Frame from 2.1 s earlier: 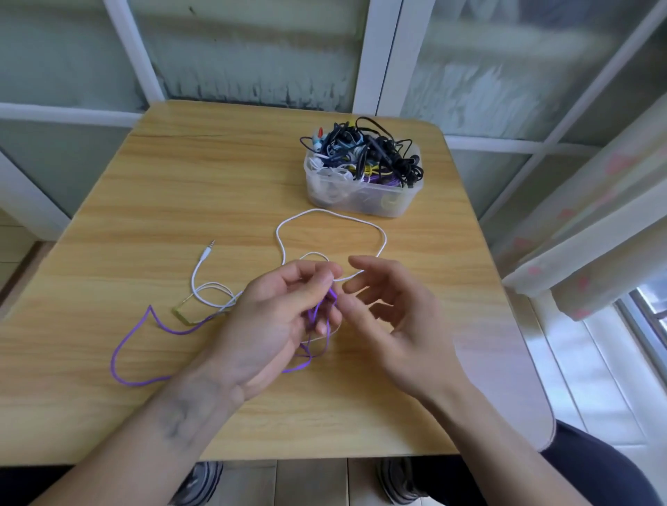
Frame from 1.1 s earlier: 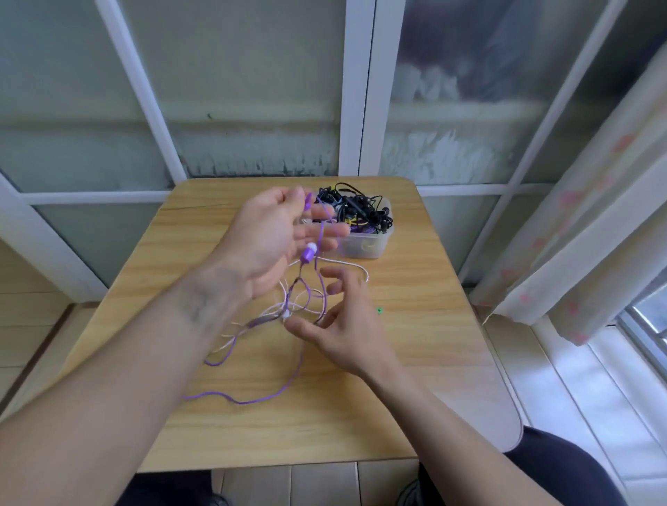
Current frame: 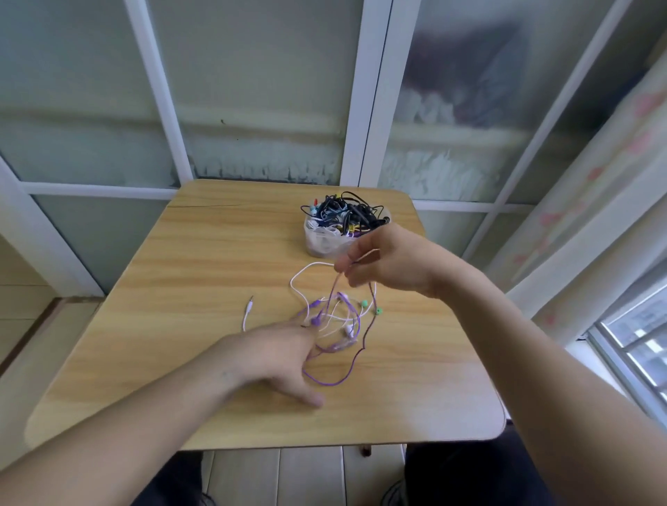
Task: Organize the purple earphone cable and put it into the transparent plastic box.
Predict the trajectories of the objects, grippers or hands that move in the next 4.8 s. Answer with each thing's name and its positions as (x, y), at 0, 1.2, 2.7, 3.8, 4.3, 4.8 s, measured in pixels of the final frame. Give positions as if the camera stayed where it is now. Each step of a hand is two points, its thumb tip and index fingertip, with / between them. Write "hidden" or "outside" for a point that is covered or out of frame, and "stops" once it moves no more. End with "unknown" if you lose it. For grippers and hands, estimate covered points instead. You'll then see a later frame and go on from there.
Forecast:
purple earphones: (349, 318) (388, 163) (359, 150) (374, 195) (381, 202) (369, 156)
white earphones: (310, 303) (339, 294) (283, 266) (267, 250) (248, 251) (249, 264)
left hand: (320, 395)/(304, 361) (356, 268)/(349, 283) (300, 210)/(312, 228) (256, 169)/(273, 178) (198, 187)/(190, 181) (251, 220)/(249, 230)
right hand: (350, 282)/(338, 273) (392, 60)/(393, 112) (379, 73)/(364, 106) (351, 136)/(343, 163) (378, 162)/(380, 179) (390, 73)/(374, 98)

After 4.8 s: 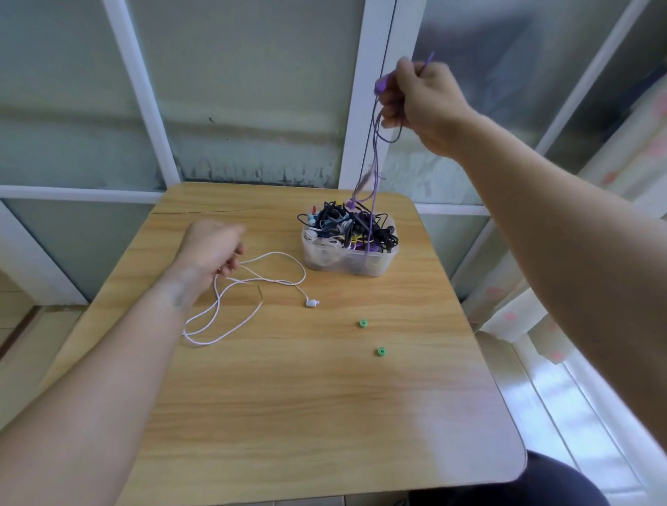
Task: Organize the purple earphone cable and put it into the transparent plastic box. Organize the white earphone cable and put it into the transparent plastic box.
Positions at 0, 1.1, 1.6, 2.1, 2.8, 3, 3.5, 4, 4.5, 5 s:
purple earphones: (374, 162) (351, 200) (357, 215) stops
white earphones: (242, 284) (252, 282) (230, 298) (243, 301) (299, 324) (301, 332) (288, 332) (290, 338) (278, 349) (272, 354)
left hand: (243, 231)/(241, 244) (263, 291)/(235, 260) (225, 264)/(195, 258) (217, 307)/(216, 299) (301, 330)/(307, 310) (301, 341)/(315, 327) (308, 327)/(305, 319) (304, 331)/(296, 329) (280, 344)/(279, 305) (272, 324)/(281, 297)
right hand: (399, 68)/(381, 97) (369, 214)/(368, 211) (348, 226)/(341, 223) (309, 300)/(305, 298) (313, 332)/(315, 330) (325, 322)/(326, 320) (309, 338)/(306, 335) (308, 336)/(306, 337) (303, 362)/(298, 351) (314, 335)/(315, 332)

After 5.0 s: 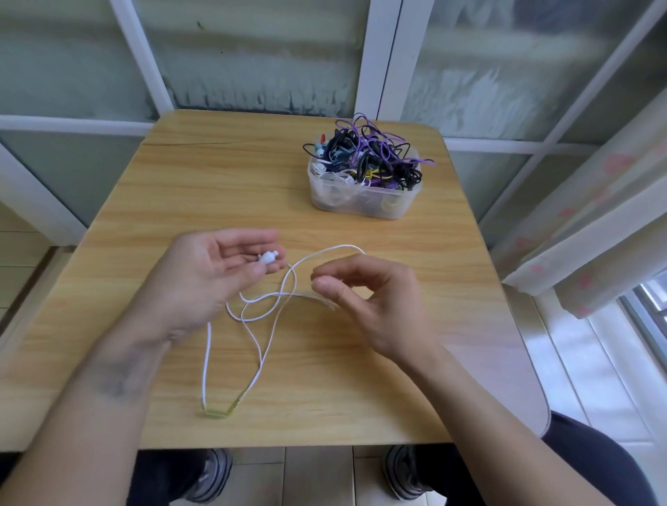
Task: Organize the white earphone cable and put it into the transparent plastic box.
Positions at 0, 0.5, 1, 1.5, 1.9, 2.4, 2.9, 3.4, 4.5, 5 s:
white earphones: (269, 300) (309, 310) (321, 320) (322, 320) (320, 318) (319, 320) (320, 323) (321, 335) (327, 355) (314, 332)
green silicone ear tip: (377, 272) (377, 272) (377, 272) (376, 259) (347, 272) (348, 274) (348, 285) (348, 298) (343, 314) (335, 274)
left hand: (269, 268)/(279, 237) (307, 262)/(322, 256) (323, 270)/(332, 268) (333, 278)/(340, 268) (335, 273)/(342, 263) (336, 276)/(344, 267) (337, 284)/(345, 277) (342, 291)/(348, 289) (345, 315)/(340, 326) (330, 272)/(329, 264)
right hand: (316, 282)/(317, 278) (320, 282)/(328, 279) (404, 268)/(396, 260) (381, 266)/(382, 262) (346, 281)/(350, 262) (347, 287)/(350, 272) (356, 289)/(353, 283) (354, 301)/(353, 292) (347, 310)/(345, 302) (339, 283)/(334, 270)

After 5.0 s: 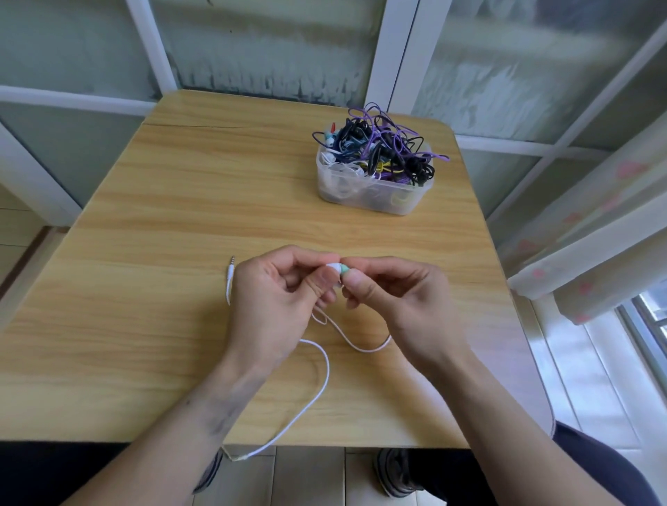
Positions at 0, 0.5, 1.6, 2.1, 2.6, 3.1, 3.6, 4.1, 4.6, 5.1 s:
white earphones: (319, 329) (326, 328) (329, 337) (330, 327) (332, 326) (338, 326) (331, 326) (332, 323) (328, 330) (330, 331)
green silicone ear tip: (344, 269) (356, 278) (347, 269) (349, 266) (344, 258) (314, 290) hidden hidden hidden hidden
green silicone ear tip: (401, 300) (401, 300) (401, 300) (401, 300) (393, 290) (382, 276) (364, 284) (362, 275) (359, 291) (353, 291)
left hand: (338, 266)/(338, 258) (347, 273)/(345, 269) (340, 267)/(337, 271) (344, 268)/(343, 268) (354, 285)/(347, 257) (360, 289)/(359, 274) (354, 286)/(353, 270) (356, 277)/(361, 262) (354, 294)/(357, 281) (336, 288)/(351, 281)
right hand: (348, 279)/(342, 265) (364, 280)/(361, 277) (355, 274)/(347, 259) (407, 309)/(399, 292) (411, 304)/(401, 296) (372, 291)/(382, 277) (370, 291)/(362, 280) (368, 284)/(361, 276) (365, 293)/(357, 290) (356, 303)/(350, 294)

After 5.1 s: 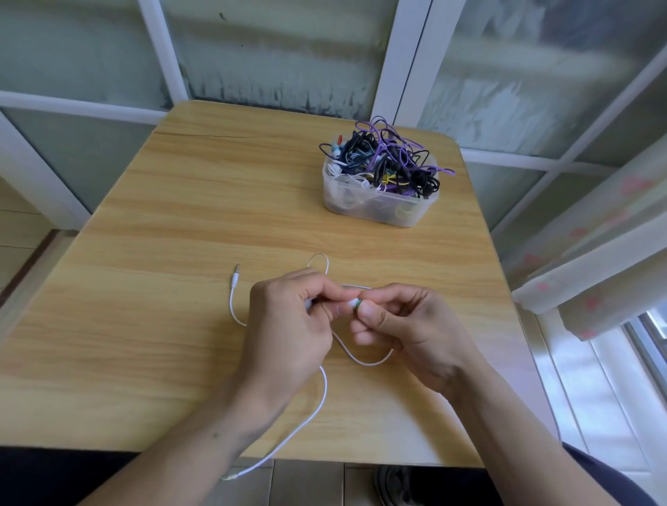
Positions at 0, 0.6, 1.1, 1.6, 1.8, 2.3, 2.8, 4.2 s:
white earphones: (333, 342) (329, 334) (328, 342) (332, 344) (324, 334) (308, 330) (247, 340) (386, 148)
green silicone ear tip: hidden hidden (320, 330) hidden hidden hidden (211, 305) hidden
green silicone ear tip: (357, 303) (361, 289) (359, 291) (357, 283) (356, 280) (348, 268) (219, 275) hidden
left hand: (340, 299)/(355, 293) (354, 291)/(353, 280) (357, 300)/(352, 293) (330, 288)/(343, 296) (341, 280)/(347, 270) (335, 269)/(338, 263) (216, 266)/(235, 277) (379, 91)/(381, 109)
right hand: (361, 315)/(354, 306) (362, 295)/(360, 280) (360, 299)/(359, 293) (359, 308)/(348, 295) (359, 289)/(351, 271) (345, 308)/(362, 226) (254, 407)/(292, 301) (416, 105)/(407, 116)

